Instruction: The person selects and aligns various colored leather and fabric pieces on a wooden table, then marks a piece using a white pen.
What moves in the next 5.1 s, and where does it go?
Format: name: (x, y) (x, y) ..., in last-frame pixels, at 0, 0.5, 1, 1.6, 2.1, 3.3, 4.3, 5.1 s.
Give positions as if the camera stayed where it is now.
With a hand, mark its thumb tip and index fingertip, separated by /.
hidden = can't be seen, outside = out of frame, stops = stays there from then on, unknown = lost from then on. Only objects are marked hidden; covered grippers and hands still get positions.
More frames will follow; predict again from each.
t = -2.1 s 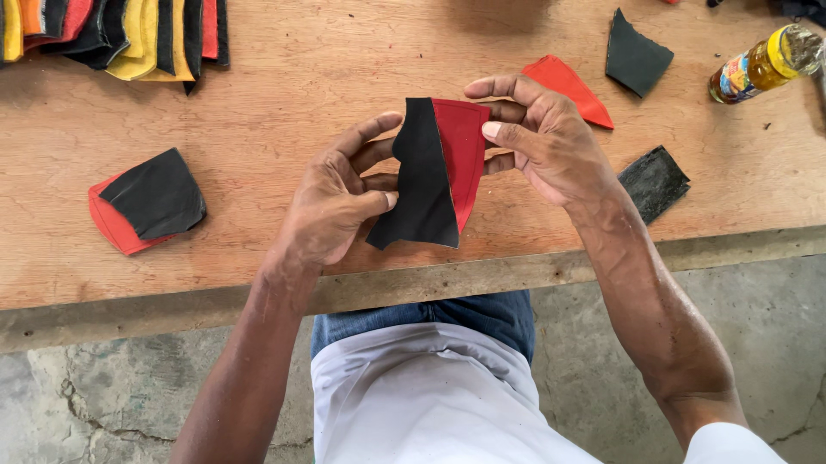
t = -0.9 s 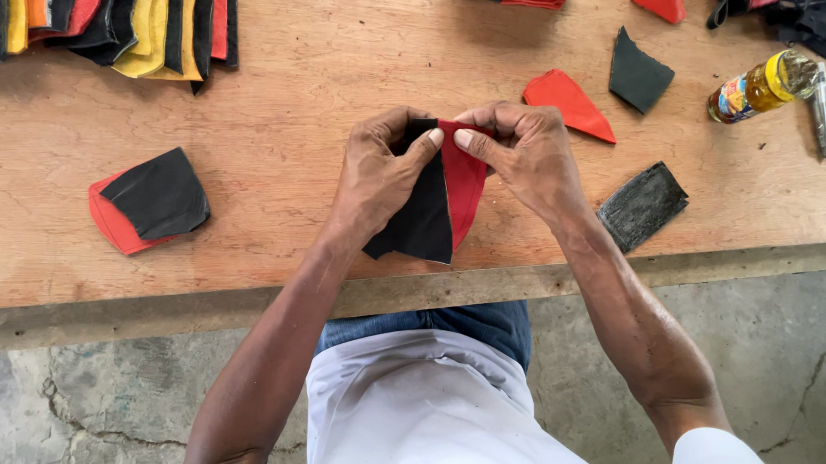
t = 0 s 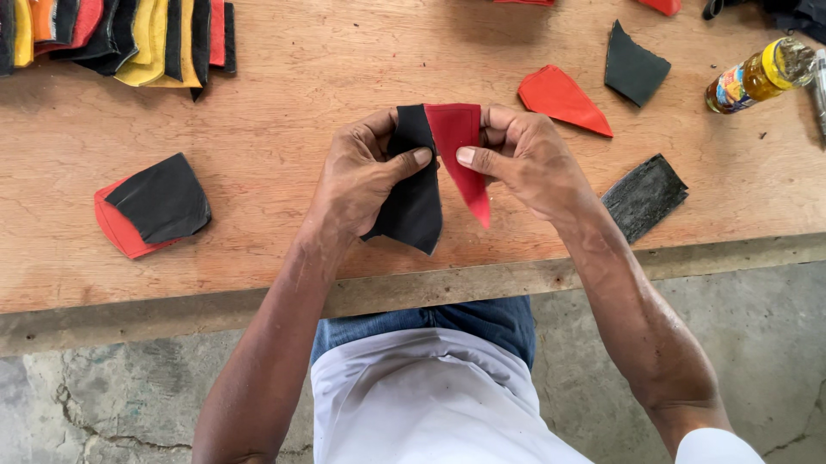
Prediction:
black and red joined leather piece: (432, 174) (432, 171) (431, 158) (428, 143) (426, 140) (472, 190) (474, 189) (478, 185)
left hand: (430, 153)/(431, 124) (433, 150)/(431, 124) (443, 155)/(425, 109) (443, 164)/(417, 104) (446, 157)/(419, 99) (464, 165)/(448, 139) stops
right hand: (461, 155)/(451, 121) (455, 153)/(450, 124) (451, 152)/(452, 127) (464, 163)/(456, 150) (459, 166)/(456, 158) (515, 88)/(495, 118) (487, 103)/(488, 109) (491, 105)/(477, 108)

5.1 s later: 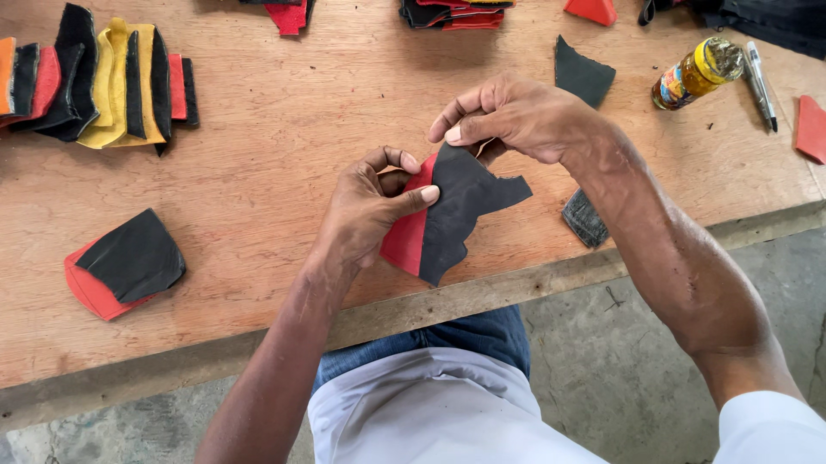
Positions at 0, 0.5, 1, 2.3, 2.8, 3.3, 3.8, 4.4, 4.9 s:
black and red joined leather piece: (449, 210) (431, 199) (430, 191) (424, 166) (416, 178) (422, 179) (420, 185) stops
left hand: (432, 192)/(416, 169) (415, 185)/(393, 142) (406, 169)/(401, 158) (404, 178)/(391, 145) (400, 169)/(379, 144) (404, 171)/(383, 136) (405, 170)/(381, 134) (395, 159)/(382, 136) (393, 156)/(383, 135)
right hand: (450, 135)/(438, 139) (437, 184)/(442, 148) (444, 169)/(446, 151) (420, 168)/(423, 146) (425, 171)/(425, 123) (427, 140)/(419, 128) (426, 139)/(420, 125) (421, 140)/(419, 124) (418, 141)/(417, 129)

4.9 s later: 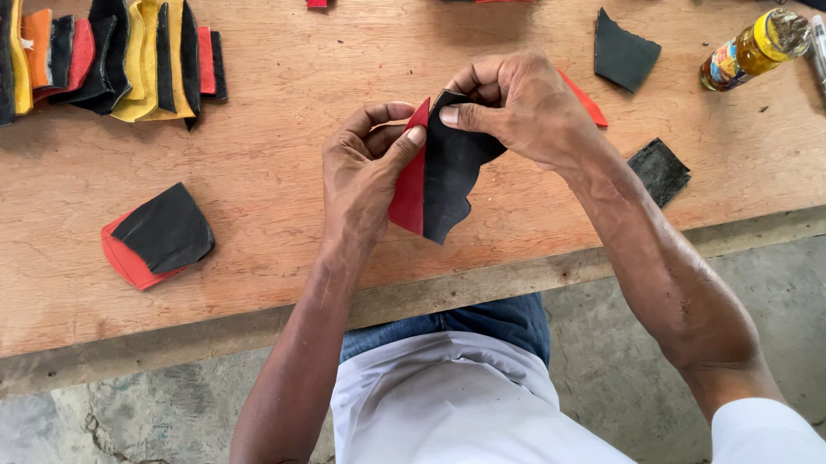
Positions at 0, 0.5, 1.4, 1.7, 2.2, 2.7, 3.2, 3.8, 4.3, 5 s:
black and red joined leather piece: (441, 165) (436, 164) (434, 162) (432, 161) (430, 169) (450, 150) (436, 136) (436, 135) (429, 134) (428, 158)
left hand: (420, 132)/(410, 110) (416, 121)/(399, 93) (413, 119)/(390, 82) (414, 117)/(388, 79) (415, 117)/(387, 72) (401, 125)/(385, 92) (444, 180)/(432, 143) (440, 171)/(433, 143) (432, 177)/(419, 141) (383, 128)/(385, 136)
right hand: (446, 117)/(445, 104) (439, 106)/(433, 103) (437, 98)/(444, 101) (435, 98)/(443, 102) (430, 110)/(441, 117) (494, 73)/(477, 42) (476, 182)/(470, 169) (450, 160)/(459, 165) (446, 173)/(450, 164) (440, 223)/(436, 191)

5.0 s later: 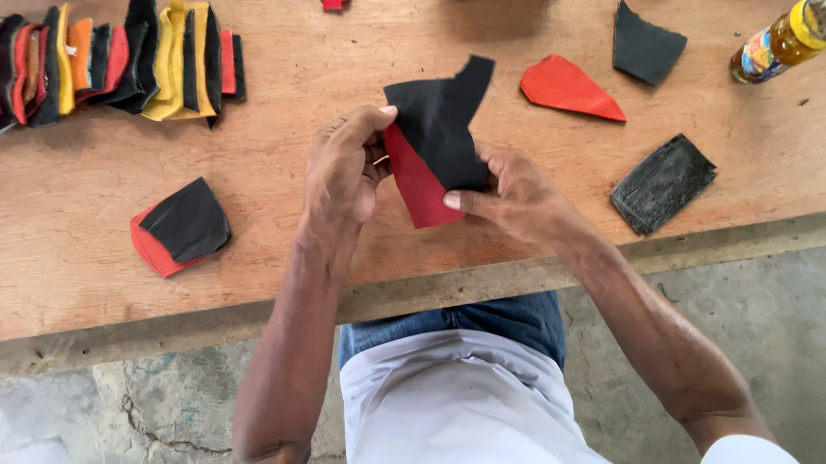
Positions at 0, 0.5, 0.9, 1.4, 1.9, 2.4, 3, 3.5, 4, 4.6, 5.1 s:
black and red joined leather piece: (436, 142) (435, 159) (428, 172) (408, 177) (400, 178) (402, 178) (402, 178) (389, 179) (397, 186) (406, 207) (406, 207)
black rectangular template: (662, 184) (662, 184) (658, 160) (606, 131) (487, 60) (440, 109) (482, 85) (507, 77) (416, 112) (404, 158) (415, 157)
left hand: (388, 113)/(391, 120) (385, 169)/(368, 154) (382, 195)/(380, 178) (385, 227)/(378, 209) (471, 275)/(441, 211) (471, 275)/(444, 217) (462, 277)/(439, 220) (461, 278)/(425, 224) (460, 286)/(432, 227) stops
right hand: (445, 208)/(443, 175) (509, 180)/(503, 141) (661, 181)/(701, 104) (664, 125)/(668, 111) (553, 70)/(541, 65) (493, 106)/(479, 105) (500, 135)/(482, 111) (545, 91)/(543, 84) (466, 130)/(461, 101) (435, 162)/(440, 148) (442, 168)/(448, 152)

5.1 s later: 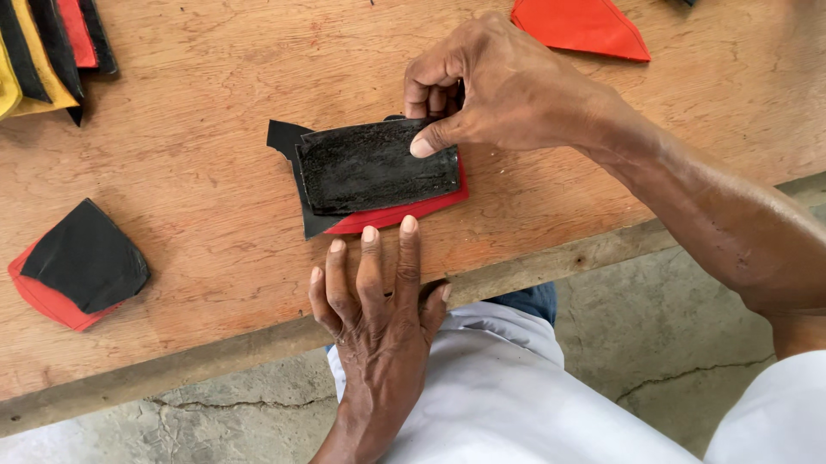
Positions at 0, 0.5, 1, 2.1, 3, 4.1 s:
black rectangular template: (378, 165) (376, 172) (380, 175) (382, 177) (382, 179) (403, 183)
left hand: (451, 290)/(411, 232) (447, 289)/(411, 233) (446, 290)/(410, 233) (447, 288)/(413, 230) (455, 286)/(398, 211) (417, 213)/(437, 157)
right hand: (420, 151)/(428, 126) (419, 155)/(423, 125) (418, 159)/(413, 121) (421, 161)/(427, 129) (418, 170)/(427, 136) (491, 225)/(467, 187)

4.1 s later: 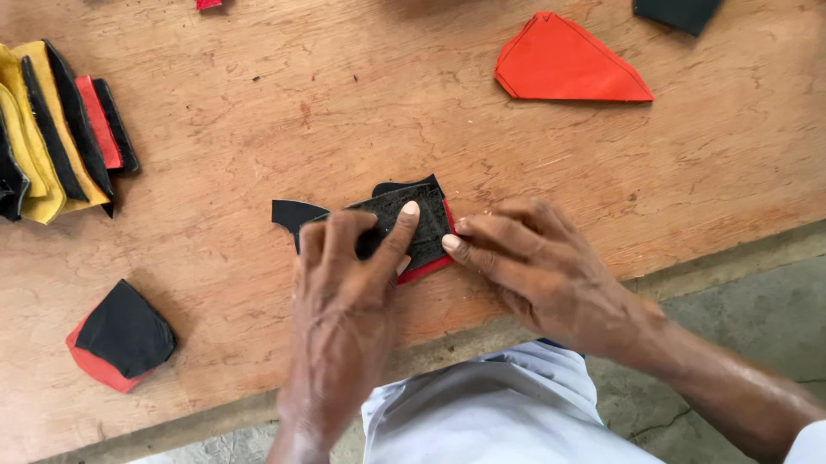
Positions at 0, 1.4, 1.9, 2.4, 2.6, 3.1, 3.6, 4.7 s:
black rectangular template: (381, 236) (359, 235) stops
white pen: hidden hidden hidden hidden (461, 165) (281, 248) (279, 263) (260, 153)
left hand: (393, 267)/(410, 213) (466, 313)/(405, 231) (475, 311)/(419, 227) (485, 307)/(408, 218) (480, 304)/(395, 226) (474, 287)/(407, 223) (482, 293)/(422, 225) (486, 293)/(423, 209)
right hand: (470, 275)/(441, 240) (750, 73)/(767, 19) unknown

